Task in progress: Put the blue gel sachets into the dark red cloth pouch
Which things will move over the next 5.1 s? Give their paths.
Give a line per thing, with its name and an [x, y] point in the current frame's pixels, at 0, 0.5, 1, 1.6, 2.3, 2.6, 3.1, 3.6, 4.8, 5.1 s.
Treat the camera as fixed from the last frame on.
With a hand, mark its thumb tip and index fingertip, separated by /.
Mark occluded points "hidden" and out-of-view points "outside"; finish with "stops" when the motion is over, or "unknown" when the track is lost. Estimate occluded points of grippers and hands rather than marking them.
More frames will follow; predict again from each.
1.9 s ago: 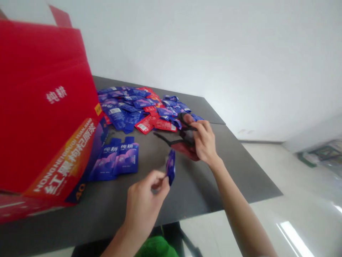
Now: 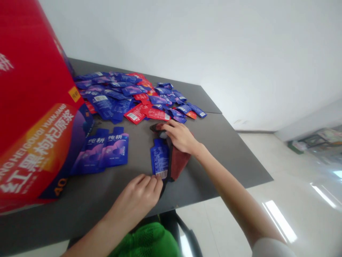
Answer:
dark red cloth pouch with black trim: [175, 152] [196, 145] [165, 165] [158, 151] [210, 132] [224, 140] [242, 151] [235, 157] [206, 151] [202, 147]
blue gel sachet: [160, 159] [166, 167] [157, 172] [160, 175] [156, 162] [164, 166] [126, 146] [132, 142] [135, 134] [137, 131]
left hand: [150, 183]/[160, 178] [150, 186]/[159, 181] [145, 187]/[156, 184] [147, 188]/[157, 188] [146, 188]/[140, 179] [176, 179]/[173, 150] [138, 147]/[139, 134] [140, 133]/[131, 117] [143, 136]/[139, 121] [144, 130]/[139, 115]
right hand: [170, 131]/[162, 129] [198, 121]/[190, 118] [154, 175]/[151, 148] [164, 151]/[160, 152] [225, 121]/[218, 119] [249, 133]/[239, 129] [268, 149]/[259, 144] [260, 155]/[252, 149] [205, 152]/[201, 146] [201, 146]/[196, 143]

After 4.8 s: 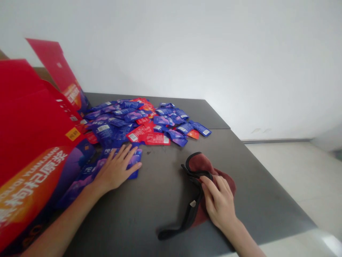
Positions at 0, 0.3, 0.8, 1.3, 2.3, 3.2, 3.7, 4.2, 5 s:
dark red cloth pouch with black trim: [206, 186] [202, 178] [202, 176] [207, 173] [219, 172] [210, 170] [162, 169] [155, 175] [161, 189]
blue gel sachet: hidden hidden hidden hidden [167, 150] [161, 177] [161, 166] [160, 157] [165, 161]
left hand: [139, 165]/[137, 148] [140, 158]/[137, 141] [140, 157]/[137, 140] [157, 143]/[162, 140] [155, 159]/[163, 152] [153, 195]/[163, 191] [153, 198]/[163, 195] [150, 205]/[165, 202] [152, 204]/[163, 205]
right hand: [206, 186]/[200, 179] [200, 178]/[195, 173] [199, 176]/[194, 171] [215, 168]/[210, 162] [219, 169]/[218, 164] [224, 166]/[219, 161] [158, 184]/[152, 178] [158, 183]/[150, 172] [152, 184]/[147, 180]

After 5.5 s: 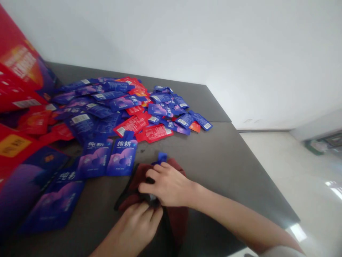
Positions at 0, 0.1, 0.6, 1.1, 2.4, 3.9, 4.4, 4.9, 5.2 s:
dark red cloth pouch with black trim: [158, 193] [160, 188] [209, 144] [176, 182] [156, 157] [219, 149] [238, 150] [263, 163] [261, 164]
blue gel sachet: [162, 159] [155, 185] [152, 172] [147, 178] [149, 179] [142, 154] [132, 163] stops
left hand: [146, 214]/[160, 210] [147, 213]/[163, 208] [127, 222]/[117, 193] [128, 196]/[148, 183] [137, 206]/[151, 193] [154, 164]/[153, 147] [147, 141]/[148, 130] [182, 127]/[182, 119] [190, 128]/[189, 122]
right hand: [149, 195]/[141, 191] [153, 179]/[147, 174] [220, 129]/[213, 125] [184, 157]/[172, 151] [157, 152]/[145, 150] [238, 137]/[229, 131] [264, 144]/[255, 134] [297, 167]/[288, 157] [289, 164]/[280, 155]

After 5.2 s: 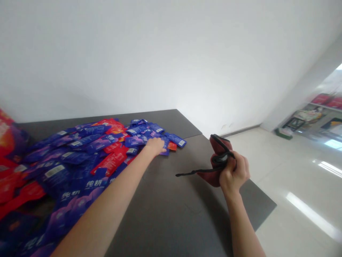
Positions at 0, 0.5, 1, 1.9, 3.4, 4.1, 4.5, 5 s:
dark red cloth pouch with black trim: [218, 163] [217, 160] [196, 168] [146, 226] [145, 181] [137, 218] [143, 190] [142, 185]
blue gel sachet: [164, 146] [158, 166] [163, 213] [143, 184] [143, 216] [142, 186] [143, 211] [140, 216]
left hand: [166, 149]/[164, 144] [146, 158]/[141, 169] [141, 241]/[156, 222] [127, 253]/[143, 239] [134, 252]/[146, 239] [136, 256]/[146, 242] [133, 255]/[146, 238] [130, 255]/[146, 236]
right hand: [232, 157]/[227, 152] [231, 156]/[227, 149] [210, 160]/[203, 153] [140, 224]/[131, 222] [137, 169]/[132, 168] [134, 227]/[130, 226] [135, 181]/[132, 181] [133, 168]/[131, 167]

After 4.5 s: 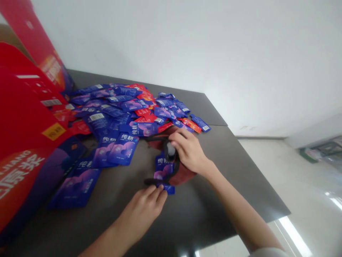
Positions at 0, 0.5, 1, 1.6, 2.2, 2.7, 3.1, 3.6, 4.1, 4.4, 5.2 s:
dark red cloth pouch with black trim: [174, 156] [169, 152] [170, 145] [168, 146] [188, 146] [157, 195] [159, 160] [161, 156] [158, 157] [151, 191] [209, 157]
blue gel sachet: [165, 173] [163, 176] [163, 173] [163, 173] [137, 185] [139, 184] [140, 183] [145, 185] [147, 184] [146, 185] [141, 185]
left hand: [154, 201]/[165, 194] [153, 200]/[165, 192] [156, 200]/[166, 193] [156, 197]/[167, 192] [115, 231]/[114, 205] unknown
right hand: [169, 145]/[164, 145] [164, 136]/[160, 135] [159, 140]/[155, 139] [156, 142]/[151, 140] [194, 127]/[188, 124] [151, 186]/[140, 183] [150, 150]/[142, 148] [149, 147]/[142, 145] [146, 150]/[139, 148] [142, 183]/[131, 184] [219, 139]/[212, 136]

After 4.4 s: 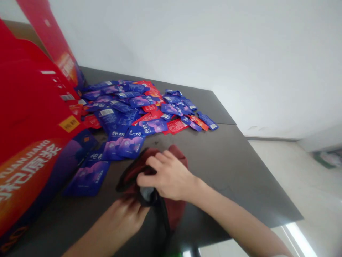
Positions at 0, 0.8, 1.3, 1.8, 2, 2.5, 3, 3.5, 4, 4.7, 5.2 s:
dark red cloth pouch with black trim: [158, 186] [217, 155] [205, 156] [215, 154] [215, 153] [219, 154] [227, 153] [229, 156] [170, 182] [172, 191] [170, 189]
blue gel sachet: [152, 179] [148, 180] [145, 175] [84, 149] [95, 156] [97, 153] [99, 151] stops
blue gel sachet: [153, 127] [153, 127] [153, 127] [153, 127] [153, 127] [153, 127] [160, 127] [164, 175] [165, 167] [167, 157] [172, 158]
right hand: [149, 177]/[139, 178] [229, 137]/[220, 134] [215, 141]/[209, 138] [230, 142]/[223, 138] [229, 141]/[223, 138] [233, 143]/[226, 137] [242, 144]/[237, 139] [247, 145]/[239, 139] [166, 175]/[156, 173] [159, 193]/[153, 191] [163, 183]/[156, 184]

